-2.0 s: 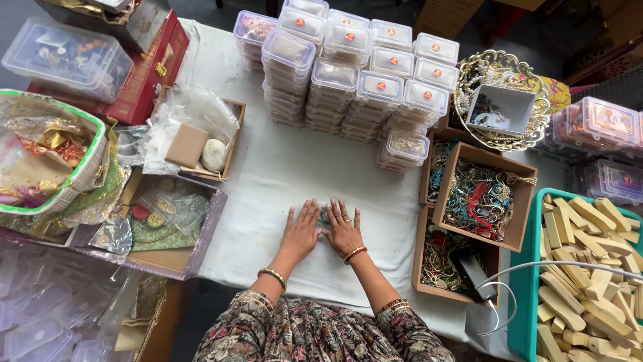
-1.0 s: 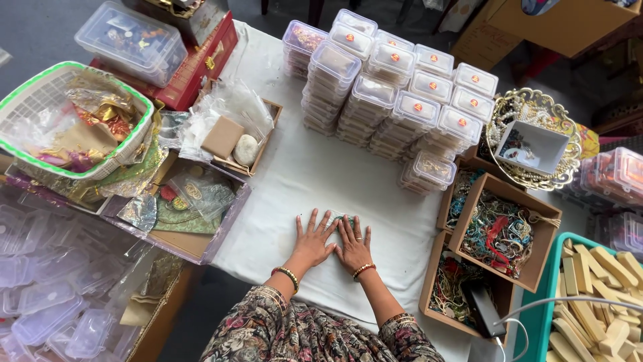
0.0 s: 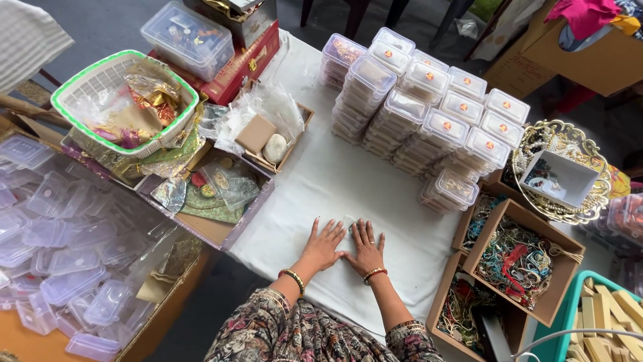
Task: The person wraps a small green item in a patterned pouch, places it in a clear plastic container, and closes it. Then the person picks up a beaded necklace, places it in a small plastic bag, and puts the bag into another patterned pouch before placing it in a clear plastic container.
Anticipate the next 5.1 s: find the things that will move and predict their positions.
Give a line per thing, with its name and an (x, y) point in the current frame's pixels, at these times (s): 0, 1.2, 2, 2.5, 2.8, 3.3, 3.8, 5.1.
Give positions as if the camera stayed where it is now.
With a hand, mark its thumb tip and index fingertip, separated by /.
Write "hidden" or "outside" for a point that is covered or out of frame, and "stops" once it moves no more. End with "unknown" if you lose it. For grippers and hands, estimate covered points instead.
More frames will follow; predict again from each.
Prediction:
small clear bag of green beads: (351, 228) (365, 237) (364, 236) (363, 235) (363, 236) (363, 238) stops
crumpled clear plastic bag: (231, 184) (231, 184) (231, 184) (219, 177) (217, 173) (218, 180) stops
left hand: (344, 252)/(344, 228) (210, 203)/(207, 196) (202, 206)/(186, 193) (237, 195)/(232, 198) (238, 188)/(237, 184) (249, 153)/(248, 142) (158, 167)/(161, 163) (142, 284)/(137, 289)
right hand: (340, 253)/(354, 223) (362, 236)/(368, 237) (361, 233)/(368, 232) (360, 233)/(368, 233) (359, 234)/(367, 234) (360, 235)/(368, 235) stops

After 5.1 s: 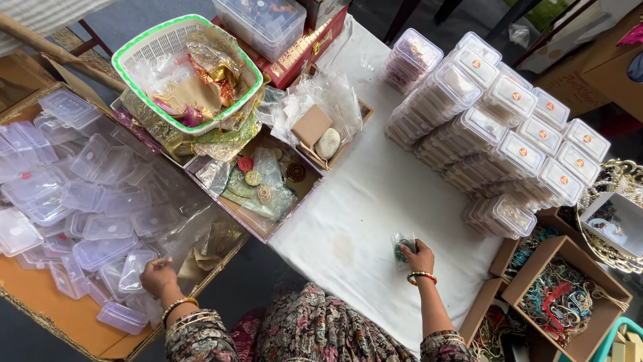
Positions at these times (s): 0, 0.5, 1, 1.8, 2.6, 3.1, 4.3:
green and gold patterned pouch: (227, 142) (227, 142) (227, 142) (227, 138) (277, 140) (354, 219) (353, 216)
silver and blue foil pouch: (214, 175) (214, 175) (212, 169) (229, 171) (230, 178) stops
left hand: (172, 258)/(167, 261) (146, 203)/(139, 199) (208, 170)/(209, 167) (229, 148)/(221, 152) (281, 162)/(282, 162) (347, 224)/(350, 221) (358, 237)/(351, 238)
right hand: (400, 244)/(408, 247) (398, 242)/(406, 246) (397, 240)/(405, 243) (397, 241)/(405, 245) (396, 242)/(406, 248) (405, 248)/(406, 250) (397, 257)/(399, 250)

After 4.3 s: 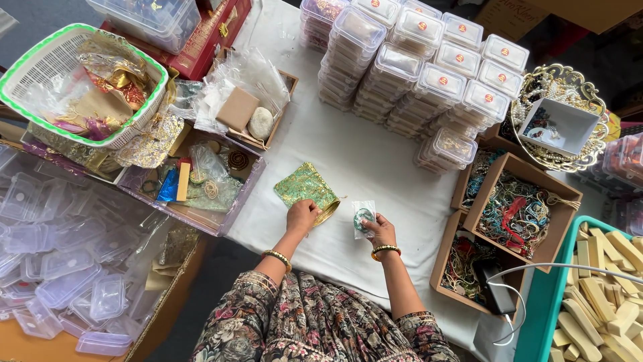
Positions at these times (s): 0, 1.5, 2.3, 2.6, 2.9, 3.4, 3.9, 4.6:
green and gold patterned pouch: (307, 192) (314, 190) (314, 202) (313, 197) (312, 196) (312, 196) (313, 196) (328, 203)
left hand: (322, 211)/(315, 214) (328, 215)/(333, 206) (317, 233)/(306, 229) (320, 234)/(311, 228) (317, 228)/(314, 227) (317, 227)/(314, 226) (313, 223)/(309, 224) (309, 203)/(303, 192)
right hand: (364, 220)/(365, 213) (327, 216)/(329, 209) (334, 220)/(332, 217) (329, 218)/(330, 210) (327, 217)/(326, 215) (326, 219)/(323, 213) (337, 209)/(340, 206) (349, 207)/(353, 195)

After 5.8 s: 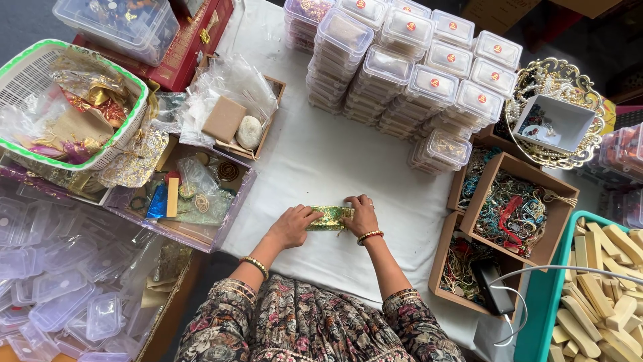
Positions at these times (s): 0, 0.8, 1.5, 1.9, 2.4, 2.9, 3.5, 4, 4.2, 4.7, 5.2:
green and gold patterned pouch: (330, 216) (309, 217) (309, 215) (310, 215) (327, 211) (344, 215) (345, 222) stops
left hand: (302, 229)/(320, 215) (302, 215)/(306, 205) (301, 216)/(300, 200) (302, 214)/(297, 210) (316, 211)/(305, 194) (125, 248)/(116, 248) (168, 252)/(160, 248) (155, 231)/(122, 234) (151, 239)/(141, 240) (160, 243)/(140, 240) (123, 256)/(104, 251)
right hand: (340, 220)/(346, 201) (314, 215)/(316, 210) (315, 231)/(306, 216) (304, 240)/(305, 216) (330, 218)/(327, 203) (350, 212)/(347, 206) (350, 219)/(346, 215) stops

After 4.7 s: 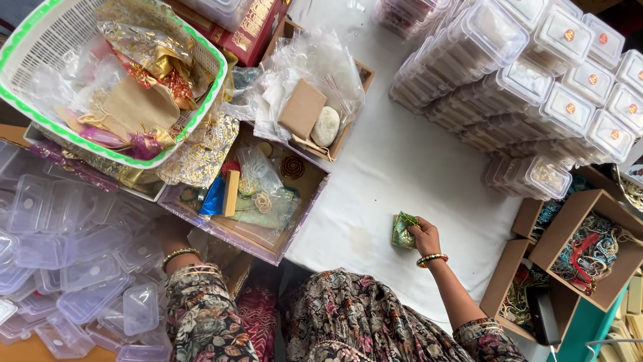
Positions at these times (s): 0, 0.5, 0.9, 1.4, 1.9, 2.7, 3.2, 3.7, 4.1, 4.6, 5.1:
green and gold patterned pouch: (405, 229) (400, 227) (405, 228) (411, 237) (418, 230) (440, 213) (412, 221) stops
clear plastic container with hinged lid: hidden (158, 231) (360, 213) (397, 211) (396, 214) (402, 213) (410, 216) (409, 216) (410, 216) (414, 217) (409, 215)
left hand: (193, 220)/(170, 214) (168, 243)/(147, 236) (365, 240)/(361, 194) (384, 228)/(394, 197) (375, 213)/(376, 200) (390, 231)/(391, 225) (400, 231)/(410, 213) (398, 227)/(406, 213) (398, 226)/(407, 214) (399, 226)/(409, 218) (407, 231)/(406, 218)
right hand: (409, 226)/(405, 222) (405, 223)/(401, 219) (411, 225)/(408, 218) (416, 233)/(413, 230) (424, 230)/(421, 222) (445, 218)/(447, 209) (409, 221)/(416, 214) (418, 226)/(426, 210) (426, 232)/(419, 219) (434, 241)/(427, 234) (423, 231)/(421, 227)

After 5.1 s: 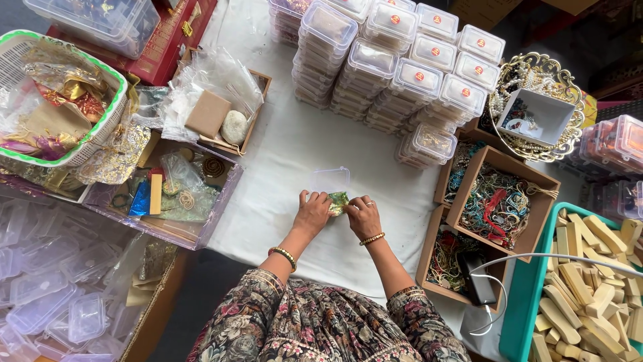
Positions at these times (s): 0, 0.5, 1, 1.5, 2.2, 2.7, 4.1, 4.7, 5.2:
green and gold patterned pouch: (338, 202) (337, 203) (330, 205) (337, 204) (339, 203) (339, 204) (338, 216) stops
clear plastic container with hinged lid: (332, 198) (332, 198) (330, 200) (337, 202) (339, 202) (338, 204) (338, 215) stops
left hand: (333, 214)/(330, 201) (330, 211)/(331, 200) (321, 199)/(307, 168) (316, 221)/(329, 206) (331, 218)/(336, 203) (332, 222)/(334, 214) (324, 226)/(334, 209) (325, 230)/(334, 203) (323, 226)/(331, 200)
right hand: (346, 210)/(343, 206) (352, 218)/(343, 213) (333, 218)/(336, 202) (348, 226)/(346, 211) (346, 226)/(340, 210) (359, 217)/(358, 206) (342, 230)/(343, 206) stops

